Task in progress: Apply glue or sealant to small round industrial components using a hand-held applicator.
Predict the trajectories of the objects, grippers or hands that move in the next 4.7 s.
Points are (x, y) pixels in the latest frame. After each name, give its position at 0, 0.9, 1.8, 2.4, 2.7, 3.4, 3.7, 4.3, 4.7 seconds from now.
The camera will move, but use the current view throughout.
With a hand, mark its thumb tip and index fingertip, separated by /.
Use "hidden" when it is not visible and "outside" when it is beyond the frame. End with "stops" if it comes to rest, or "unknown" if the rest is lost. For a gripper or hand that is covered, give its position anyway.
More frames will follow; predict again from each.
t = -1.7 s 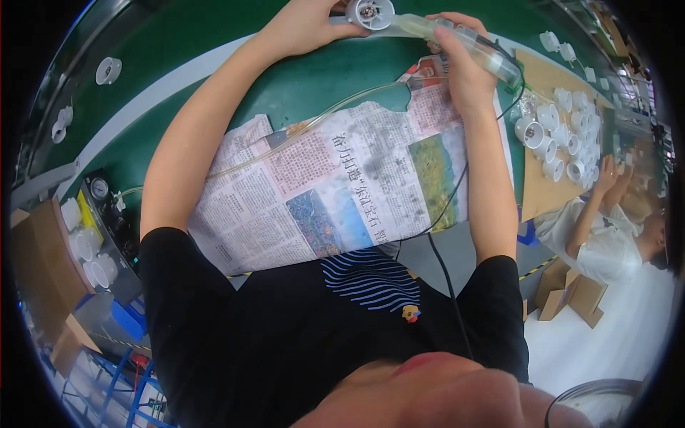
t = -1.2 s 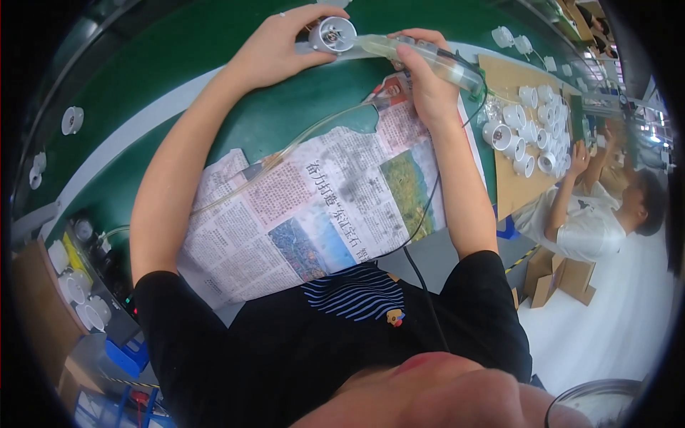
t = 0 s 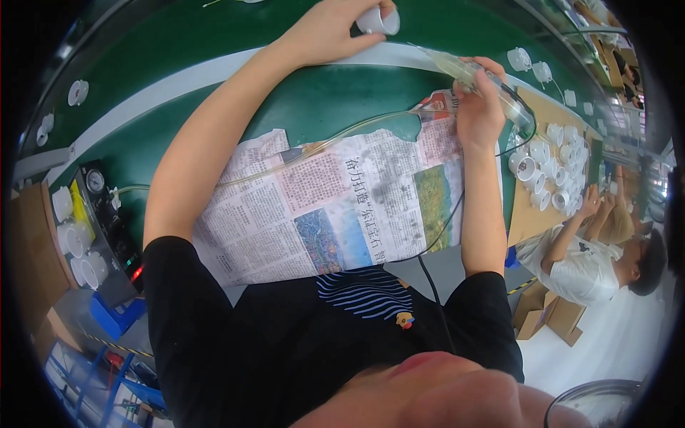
clear glue syringe applicator: (479, 83) (476, 91) (513, 80) (482, 76) (455, 97) (478, 82) (481, 87) (480, 91) (480, 85)
round white plastic housing: (378, 18) (393, 48) (49, 127) stops
round white plastic housing: (519, 59) (519, 59) (519, 59) (519, 59) (406, 67) (400, 36) (401, 44) (401, 44) (393, 22)
left hand: (381, 38)/(392, 5) (387, 68)/(408, 33) (373, 28)/(384, 18) (386, 39)/(402, 23) (411, 79)/(440, 57) (391, 45)/(410, 8) (385, 57)/(413, 26) (390, 61)/(415, 26) (396, 46)/(402, 8)
right hand: (478, 73)/(476, 58) (454, 76)/(461, 63) (537, 84)/(505, 56) (514, 72)/(466, 49) (494, 83)/(421, 71) (502, 74)/(466, 63) (472, 70)/(460, 53) (460, 74)/(466, 61) (477, 74)/(471, 60)

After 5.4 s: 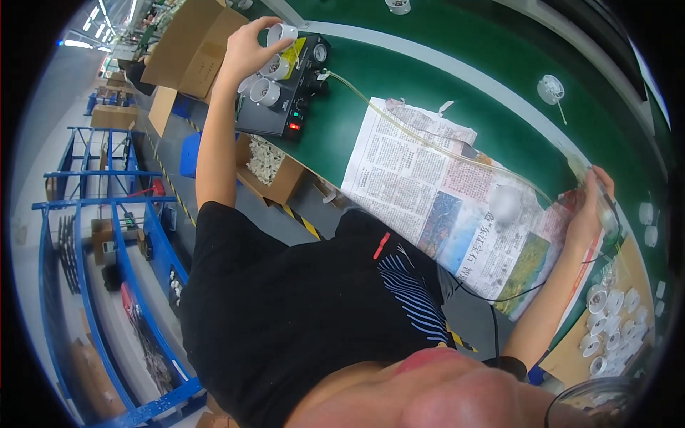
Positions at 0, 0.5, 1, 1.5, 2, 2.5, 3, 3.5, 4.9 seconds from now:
clear glue syringe applicator: (594, 193) (594, 193) (609, 210) (601, 201) stops
round white plastic housing: (550, 89) (550, 89) (584, 115) (565, 130) (565, 131) (565, 132) (562, 104) hidden hidden
round white plastic housing: (646, 213) (646, 213) (646, 213) (646, 213) (646, 213) (646, 213) (646, 213) (581, 115) (566, 131)
left hand: (292, 38)/(282, 19) (407, 28)/(428, 6) (554, 118)/(574, 105) (556, 144)/(579, 134) (556, 143)/(582, 133) (555, 144)/(579, 135) (554, 112)/(573, 98) (559, 124)/(576, 126) (554, 146)/(578, 131)
right hand: (590, 174)/(592, 168) (587, 170)/(589, 167) (611, 190)/(610, 179) (600, 187)/(601, 179) (597, 187)/(602, 181) (593, 186)/(600, 181) (598, 188)/(606, 183) (596, 186)/(600, 181) (590, 182)/(599, 177)

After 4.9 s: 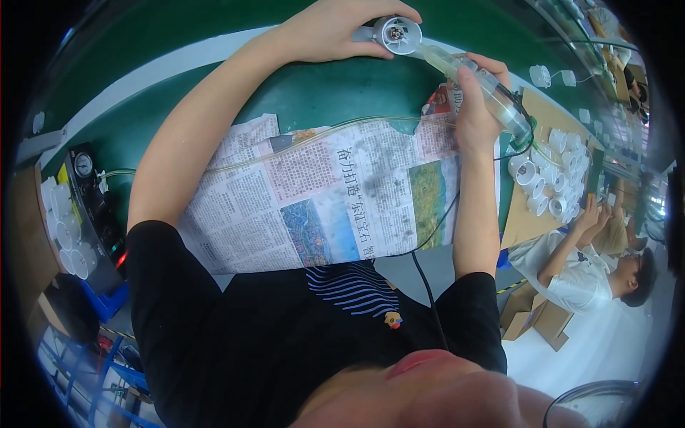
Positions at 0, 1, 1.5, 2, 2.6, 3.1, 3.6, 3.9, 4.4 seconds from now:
clear glue syringe applicator: (481, 87) (494, 86) (491, 88) (480, 85) (479, 88) (482, 80) (467, 71) (467, 74) (475, 75)
round white plastic housing: (398, 35) hidden hidden hidden (87, 73) stops
round white plastic housing: hidden (382, 25) (390, 29) (397, 31) (396, 20) (148, 7) (39, 261) (52, 219) (121, 125)
left hand: (386, 53)/(412, 19) (392, 39)/(424, 0) (393, 56)/(420, 19) (390, 51)/(415, 15) (387, 28)/(414, 6) unknown
right hand: (458, 70)/(466, 58) (496, 72)/(486, 55) (488, 72)/(480, 55) (458, 71)/(463, 56) (471, 76)/(476, 62) (465, 61)/(460, 52) (453, 55)/(449, 47) (455, 55)/(452, 47) (458, 52)/(453, 44)

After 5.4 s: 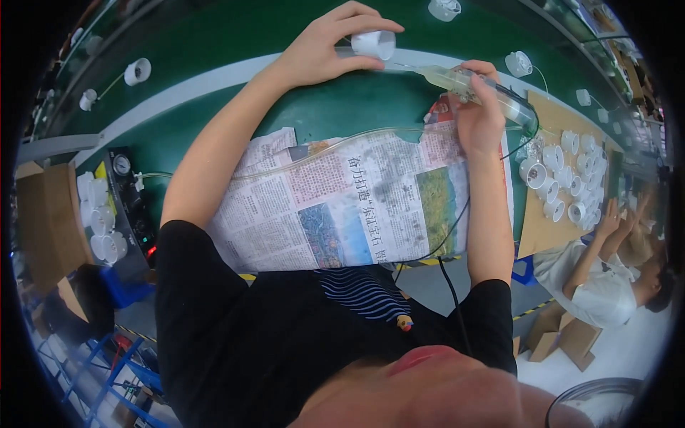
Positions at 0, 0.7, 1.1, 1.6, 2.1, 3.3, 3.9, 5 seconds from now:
clear glue syringe applicator: (484, 94) (465, 93) (464, 94) (477, 90) (472, 91) (468, 98) (470, 93) (480, 91)
round white plastic housing: (374, 44) (367, 54) (363, 54) hidden hidden hidden (103, 101) (103, 101)
round white plastic housing: (444, 6) hidden hidden hidden hidden (378, 53) hidden hidden
round white plastic housing: (518, 63) (518, 63) (518, 63) (518, 63) (518, 63) (518, 63) (366, 29) (368, 48)
left hand: (376, 58)/(386, 25) (375, 79)/(395, 41) (377, 78)/(395, 40) (341, 13)/outside (329, 2)/outside (381, 69)/(399, 36) (361, 33)/outside (378, 66)/(394, 30)
right hand: (475, 77)/(468, 66) (442, 84)/(449, 66) (435, 85)/(445, 68) (460, 74)/(461, 62) (451, 78)/(454, 67) (435, 85)/(448, 69) (448, 79)/(457, 66) (475, 78)/(469, 64)

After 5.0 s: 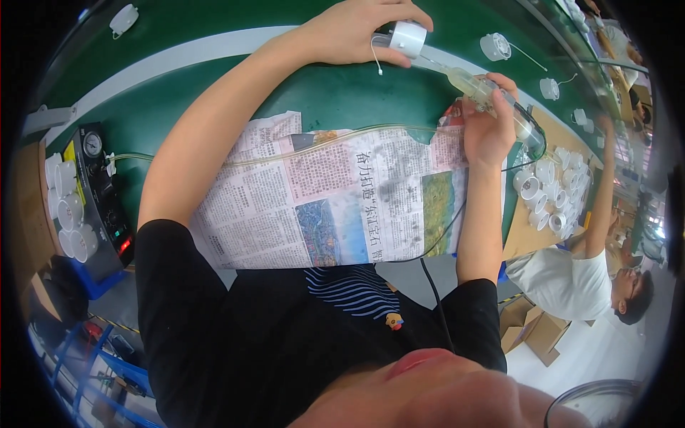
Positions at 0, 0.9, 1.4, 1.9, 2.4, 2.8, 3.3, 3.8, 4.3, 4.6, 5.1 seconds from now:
round white plastic housing: (407, 40) (413, 49) hidden hidden hidden hidden hidden hidden (208, 0) stops
round white plastic housing: (495, 46) (495, 46) (495, 46) (404, 11) (420, 35) (408, 25) (416, 44) (416, 47) hidden hidden hidden
left hand: (400, 58)/(426, 24) (398, 72)/(432, 36) (378, 7)/outside (404, 26)/outside (400, 45)/(423, 16) (400, 37)/(423, 7) (410, 58)/(433, 21) (405, 66)/(431, 33) outside (466, 296)/(512, 290) (440, 350)/(474, 350)
right hand: (496, 91)/(490, 74) (467, 87)/(476, 74) (495, 86)/(489, 70) (494, 84)/(488, 70) (493, 87)/(487, 70) (488, 85)/(483, 68) (491, 88)/(486, 71) (466, 86)/(476, 72) (500, 79)/(497, 66) (498, 81)/(489, 77) (489, 78)/(487, 70)

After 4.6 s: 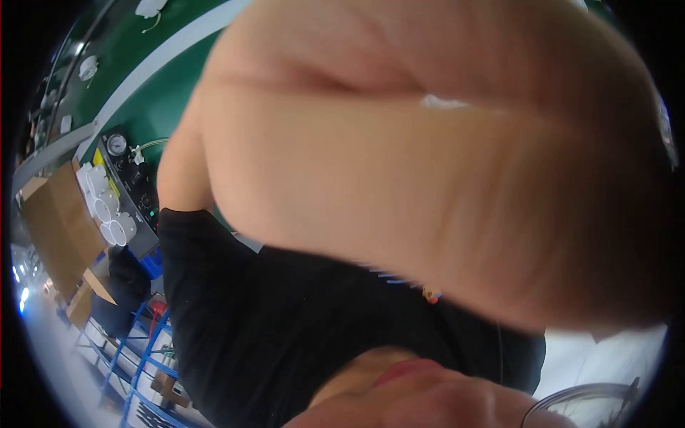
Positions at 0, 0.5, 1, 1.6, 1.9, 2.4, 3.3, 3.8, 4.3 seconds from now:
clear glue syringe applicator: (536, 17) (540, 21) (540, 23) (513, 22) (523, 20) (514, 17) (513, 18) (513, 16) (518, 16)
left hand: (499, 261)/(560, 259) (468, 327)/(508, 334) (497, 366)/(529, 375) (473, 347)/(530, 369) unknown

